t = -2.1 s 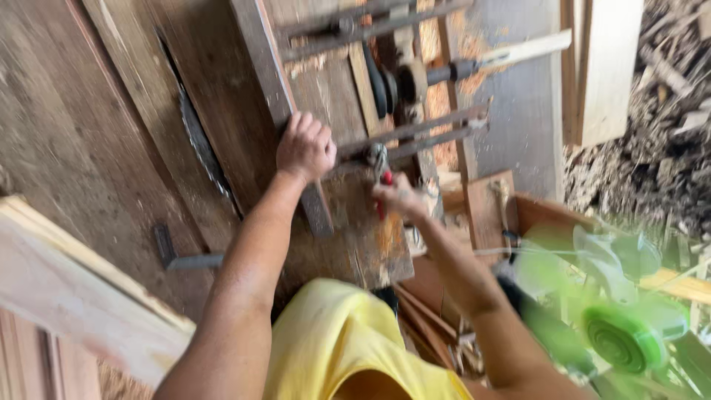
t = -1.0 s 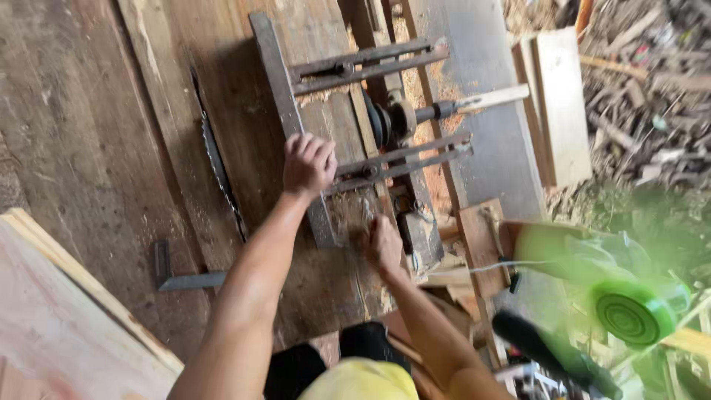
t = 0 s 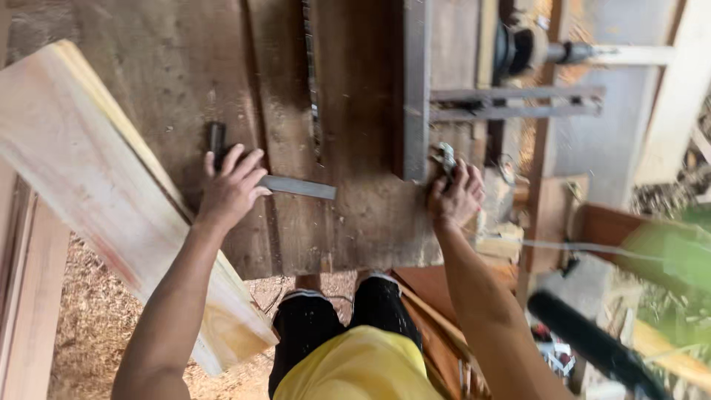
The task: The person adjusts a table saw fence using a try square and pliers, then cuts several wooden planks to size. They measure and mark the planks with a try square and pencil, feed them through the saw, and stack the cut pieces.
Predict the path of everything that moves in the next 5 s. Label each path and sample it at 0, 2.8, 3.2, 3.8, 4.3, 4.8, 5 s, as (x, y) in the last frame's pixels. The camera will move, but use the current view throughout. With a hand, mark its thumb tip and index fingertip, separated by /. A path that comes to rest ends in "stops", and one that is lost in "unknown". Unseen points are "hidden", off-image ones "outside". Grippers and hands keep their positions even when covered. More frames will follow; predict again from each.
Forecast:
red-handled pliers: (449, 167) (459, 180) stops
metal try square: (267, 181) hidden (328, 105) (314, 102) (308, 97) stops
claw hammer: hidden hidden hidden (463, 331) (700, 18) (670, 111) (691, 112)
right hand: (443, 179)/(461, 162) (433, 217)/(460, 204) (495, 334)/(507, 363) (429, 343)/(424, 345) (660, 46)/(660, 54) (671, 147)/(687, 145) (690, 147)/outside

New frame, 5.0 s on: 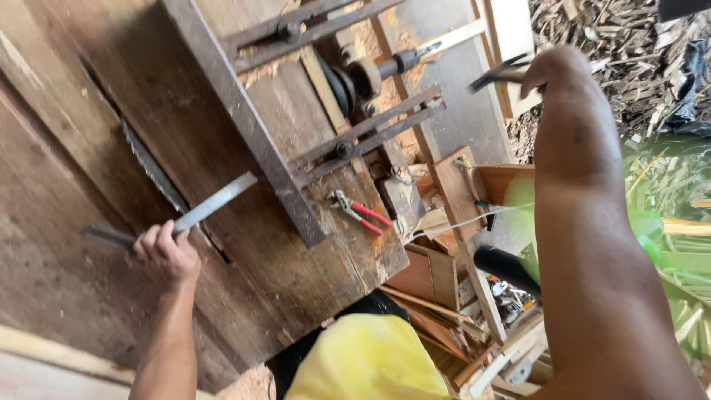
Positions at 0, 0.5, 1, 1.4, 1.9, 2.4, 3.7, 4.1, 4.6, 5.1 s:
metal try square: (181, 222) (185, 217) (205, 209) (209, 206) (211, 201) (205, 203) (145, 106) (146, 106) (221, 83) (286, 168)
claw hammer: (505, 73) (495, 37) (350, 155) (343, 145) (344, 142) (334, 176) (330, 159) stops
left hand: (185, 227)/(171, 223) (185, 222)/(172, 214) (195, 213)/(188, 205) (200, 211)/(191, 203) (200, 209)/(192, 202) (195, 209)/(182, 203) (130, 113)/(121, 101) (134, 115)/(123, 103) (197, 107)/(185, 87) (274, 149)/(287, 139)
right hand: (516, 103)/(535, 99) (485, 73)/(496, 51) (347, 192)/(359, 184) (341, 183)/(357, 177) (346, 179)/(360, 167) (305, 169)/(305, 154) (195, 231)/(197, 196) (195, 232)/(198, 194) (193, 228)/(188, 195) (312, 336)/(307, 322)

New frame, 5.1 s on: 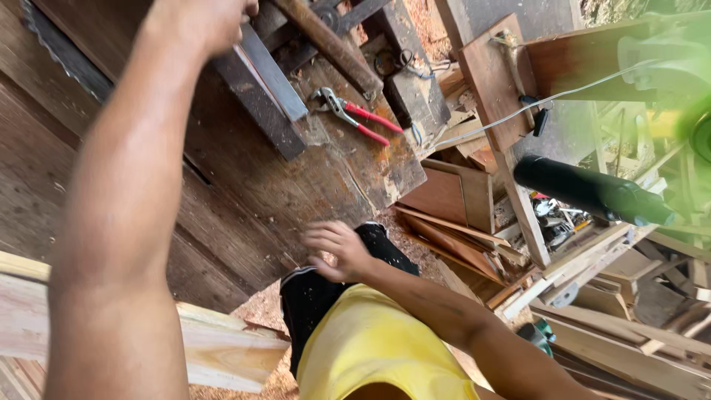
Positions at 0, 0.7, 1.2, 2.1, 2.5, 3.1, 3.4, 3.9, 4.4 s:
metal try square: (258, 58) (280, 59) (300, 59) stops
wooden plank with red streak: (144, 333) (116, 310) (113, 343) (85, 367) (132, 343) outside outside outside (220, 243)
left hand: (237, 31)/(252, 15) (252, 357)/(243, 360) (267, 351)/(253, 354) (293, 372)/(267, 358) (266, 390)/(235, 358) outside outside outside (45, 302)/(20, 280)
right hand: (316, 260)/(308, 245) (309, 285)/(301, 278) (274, 309)/(281, 307) (262, 352)/(258, 336) (277, 320)/(275, 323) (207, 386)/outside (211, 391)/(189, 379) (326, 264)/(296, 200) (327, 261)/(326, 228)

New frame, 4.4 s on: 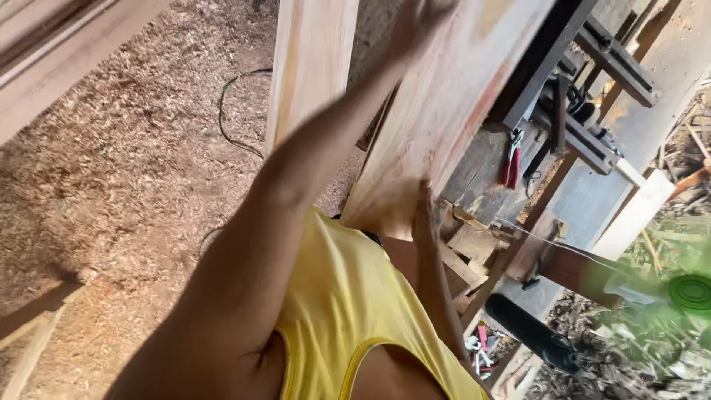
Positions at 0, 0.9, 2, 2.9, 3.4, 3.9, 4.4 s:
metal try square: (560, 108) (560, 108) (560, 108) (560, 108) (498, 114) (432, 121) (362, 127)
wooden plank with red streak: (450, 106) (406, 80) (406, 80) (396, 96) (424, 85) stops
wooden plank with cracked end: (311, 61) (323, 63) (294, 78) (334, 53) (370, 19) stops
left hand: (464, 14)/outside (312, 177)/(294, 161) (212, 173)/(200, 156) (292, 92)/(282, 76) (242, 133)/(240, 122) (270, 183)/(268, 177) (341, 95)/(329, 78)
right hand: (408, 192)/(427, 181) (400, 176)/(405, 172) (339, 47)/(324, 54) (375, 194)/(369, 195) (401, 195)/(397, 199) unknown

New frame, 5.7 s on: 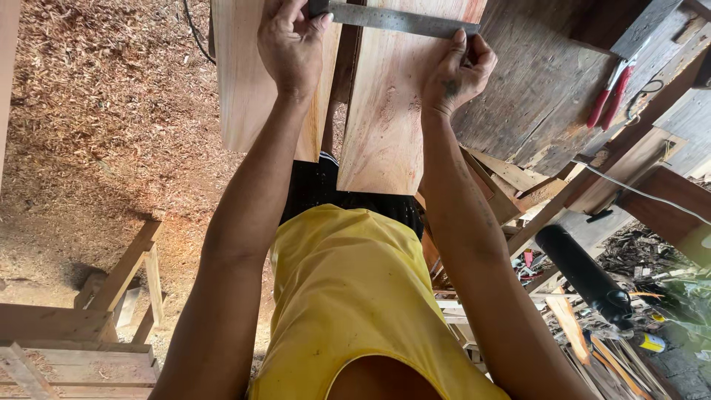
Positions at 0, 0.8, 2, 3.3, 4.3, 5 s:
metal try square: (383, 19) outside outside stops
wooden plank with red streak: (405, 61) (405, 61) (405, 61) (405, 61) outside (478, 162)
left hand: (333, 11)/outside (319, 110)/(312, 102) (499, 174)/(492, 175) (544, 138)/(518, 132) outside (436, 79)/(455, 8)
right hand: (469, 19)/(476, 24) (693, 5)/(660, 30) (630, 153)/(655, 139) (630, 117)/(635, 114) (363, 173)/(361, 166) (381, 227)/(375, 222)

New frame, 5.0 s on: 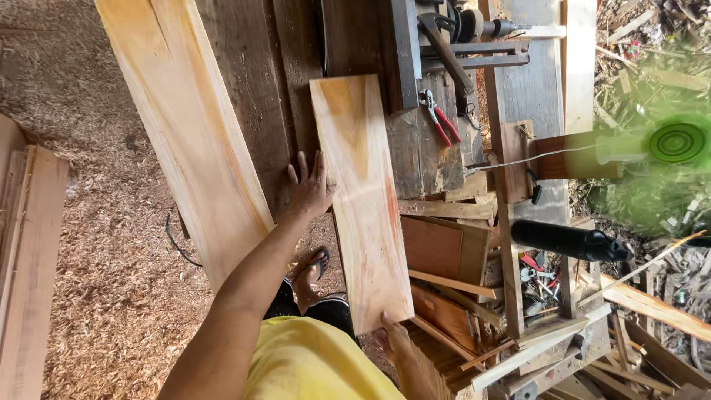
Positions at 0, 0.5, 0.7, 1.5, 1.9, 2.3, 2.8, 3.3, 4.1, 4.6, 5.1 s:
wooden plank with red streak: (362, 200) (365, 189) (365, 187) (360, 157) (360, 155) (357, 134) (352, 112) (350, 88) (342, 47) (337, 20) (339, 1)
left hand: (340, 183)/(322, 145) (346, 179)/(329, 144) (343, 178)/(328, 143) (341, 146)/(323, 110) (341, 168)/(325, 133) (341, 153)/(324, 116) (337, 171)/(328, 130) (343, 140)/(313, 91) (325, 95)/(299, 52) (326, 107)/(300, 64) (322, 74)/(291, 28)
right hand: (385, 312)/(380, 313) (383, 304)/(377, 307) (382, 305)/(376, 307) (378, 277)/(372, 283) (377, 270)/(368, 280) (376, 258)/(367, 267) (371, 247)/(365, 250) (389, 222)/(374, 176) (380, 184)/(373, 122) (371, 157)/(371, 88) (370, 122)/(366, 49)

